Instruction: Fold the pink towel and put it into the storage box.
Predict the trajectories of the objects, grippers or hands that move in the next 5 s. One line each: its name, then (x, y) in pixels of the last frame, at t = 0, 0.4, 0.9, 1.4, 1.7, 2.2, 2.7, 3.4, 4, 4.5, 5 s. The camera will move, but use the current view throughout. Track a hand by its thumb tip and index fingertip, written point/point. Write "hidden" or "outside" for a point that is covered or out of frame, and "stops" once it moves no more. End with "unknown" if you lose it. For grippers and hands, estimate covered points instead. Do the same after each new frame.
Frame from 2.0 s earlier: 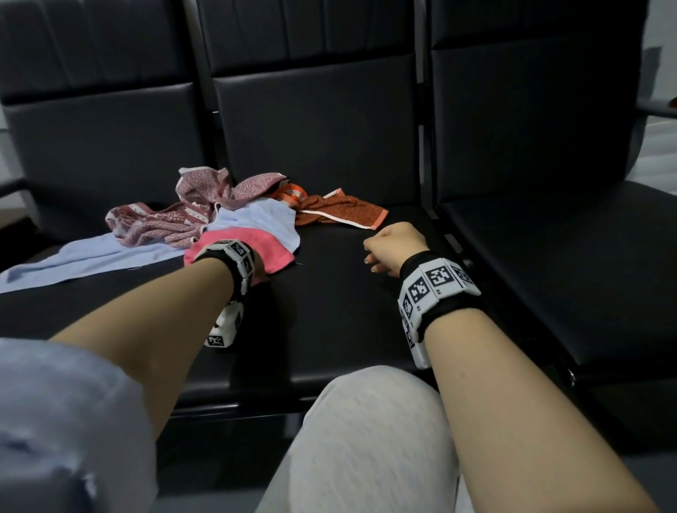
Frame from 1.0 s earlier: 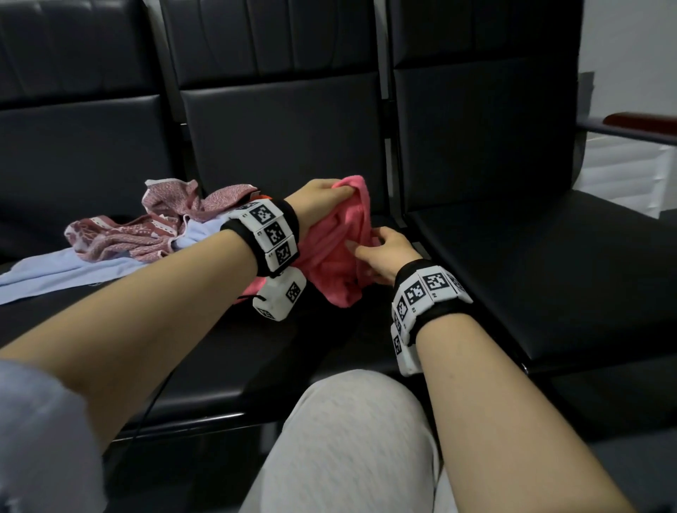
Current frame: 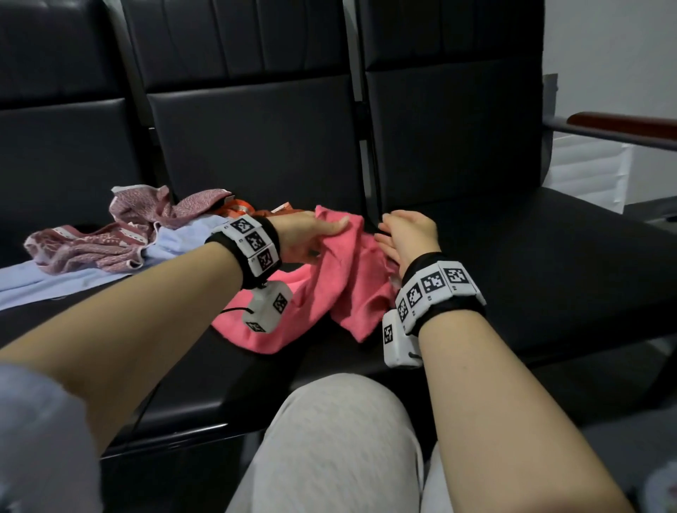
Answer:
bright pink towel: (330, 280) (348, 257) (344, 234) (352, 242) (353, 245) (346, 258) (342, 234) (343, 210) (348, 221) (358, 201) (339, 166)
left hand: (353, 225)/(351, 234) (335, 169)/(353, 188) (335, 140)/(354, 152) (342, 149)/(365, 157) (346, 154)/(364, 162) (321, 181)/(327, 197) (269, 141)/(266, 155) (249, 104)/(236, 132) (245, 142)/(248, 128) (234, 87)/(231, 89) outside
right hand: (383, 217)/(383, 212) (413, 209)/(399, 224) (391, 190)/(396, 214) (375, 230)/(373, 242) (381, 202)/(364, 240) (418, 199)/(406, 209) (468, 158)/(452, 179) (474, 97)/(471, 130) (456, 161)/(448, 137) (511, 99)/(509, 100) outside

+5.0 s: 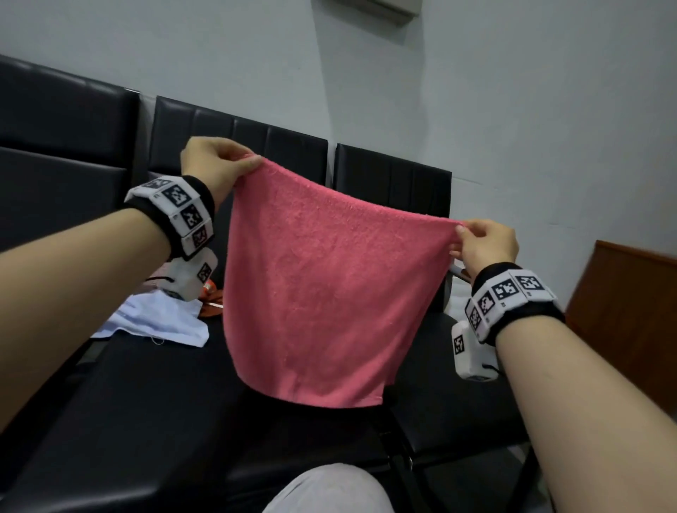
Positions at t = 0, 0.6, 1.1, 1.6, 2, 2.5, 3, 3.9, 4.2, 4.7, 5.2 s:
bright pink towel: (328, 294) (312, 303) (300, 351) (292, 382) (287, 383) (285, 383) (276, 371) (301, 380) (304, 378) (296, 374) (285, 373)
left hand: (262, 158)/(255, 153) (243, 150)/(235, 157) (238, 263)/(232, 268) (209, 352)/(201, 351) (213, 366)/(192, 360) (218, 364)/(202, 358) (220, 310)/(213, 307) (317, 349)/(308, 357) (319, 370)/(315, 372) (294, 351)/(284, 354) (269, 371)/(249, 365)
right hand: (458, 227)/(451, 227) (438, 216)/(435, 218) (383, 295)/(384, 295) (360, 368)/(369, 382) (356, 372)/(356, 394) (350, 369)/(350, 386) (344, 362)/(343, 379) (341, 360)/(338, 379) (340, 361)/(337, 380) (331, 361)/(333, 375) (322, 364)/(326, 369)

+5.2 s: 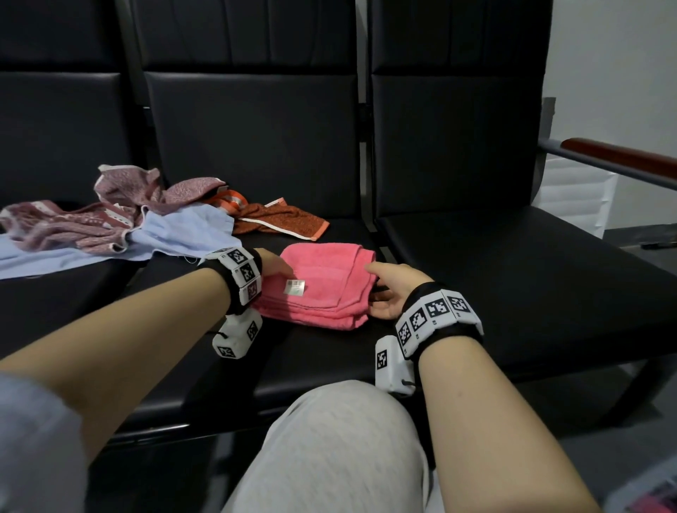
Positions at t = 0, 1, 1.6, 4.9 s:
bright pink towel: (319, 285) (445, 248) (556, 283) outside
left hand: (301, 283)/(282, 278) (467, 199)/(445, 211) (568, 238)/(549, 238) unknown
right hand: (360, 272)/(368, 278) (475, 228)/(431, 262) (556, 286)/(576, 303) outside

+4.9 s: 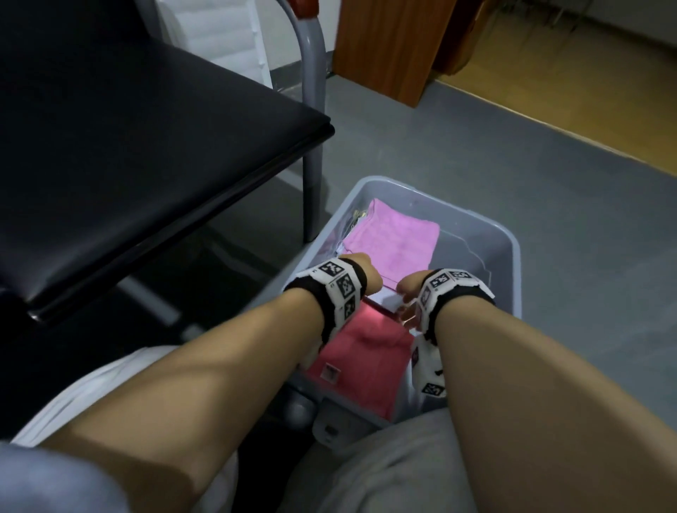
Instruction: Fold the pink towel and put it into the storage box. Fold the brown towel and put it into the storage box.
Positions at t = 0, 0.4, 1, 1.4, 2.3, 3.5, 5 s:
right hand: (406, 292)/(409, 295) (372, 252)/(377, 253) (200, 170)/(213, 184) (18, 141)/(35, 168) outside unknown

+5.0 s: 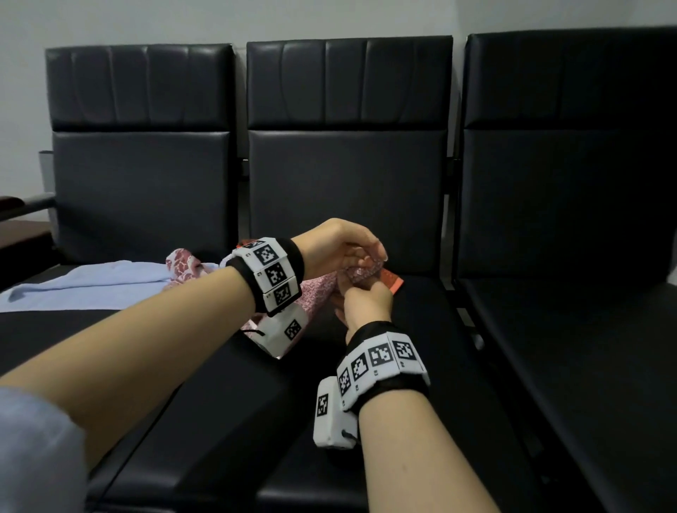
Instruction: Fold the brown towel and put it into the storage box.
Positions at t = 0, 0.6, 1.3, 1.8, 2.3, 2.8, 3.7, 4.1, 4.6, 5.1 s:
brownish-pink leaf-patterned towel: (307, 296) (364, 301) (338, 314) (343, 314) (361, 319) (369, 332) (331, 272) (332, 280) (320, 286) (328, 254)
left hand: (374, 246)/(382, 257) (342, 309)/(335, 293) (350, 236)/(359, 255) (357, 230)/(364, 242) (330, 235)/(335, 245) (311, 229)/(309, 244) (252, 75)/(252, 89) (236, 89)/(243, 79) (234, 124)/(235, 118) (228, 43)/(227, 61)
right hand: (335, 273)/(345, 273) (419, 258)/(413, 268) (400, 269)/(397, 263) (380, 263)/(378, 287) (461, 274)/(451, 277) (498, 294)/(485, 296) (553, 134)/(539, 153) (568, 147)/(584, 177) (524, 176)/(536, 163) (584, 88)/(625, 91)

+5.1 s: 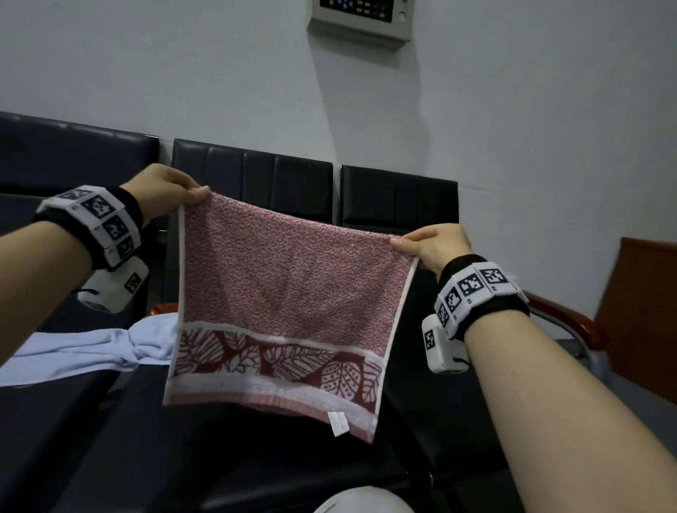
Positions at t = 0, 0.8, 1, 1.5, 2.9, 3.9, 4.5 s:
brownish-pink leaf-patterned towel: (288, 312) (294, 343) (294, 337) (292, 347) (291, 362) (269, 360) (309, 352)
left hand: (211, 188)/(207, 195) (229, 251)/(227, 247) (232, 255)/(230, 253) (233, 300)/(228, 305) (226, 364)/(218, 368) (221, 309)/(223, 311) (318, 336)/(311, 339)
right hand: (384, 241)/(397, 244) (379, 277)/(378, 279) (375, 281)/(373, 283) (363, 318)/(360, 330) (353, 371)/(356, 375) (349, 367)/(347, 375) (346, 382)/(332, 380)

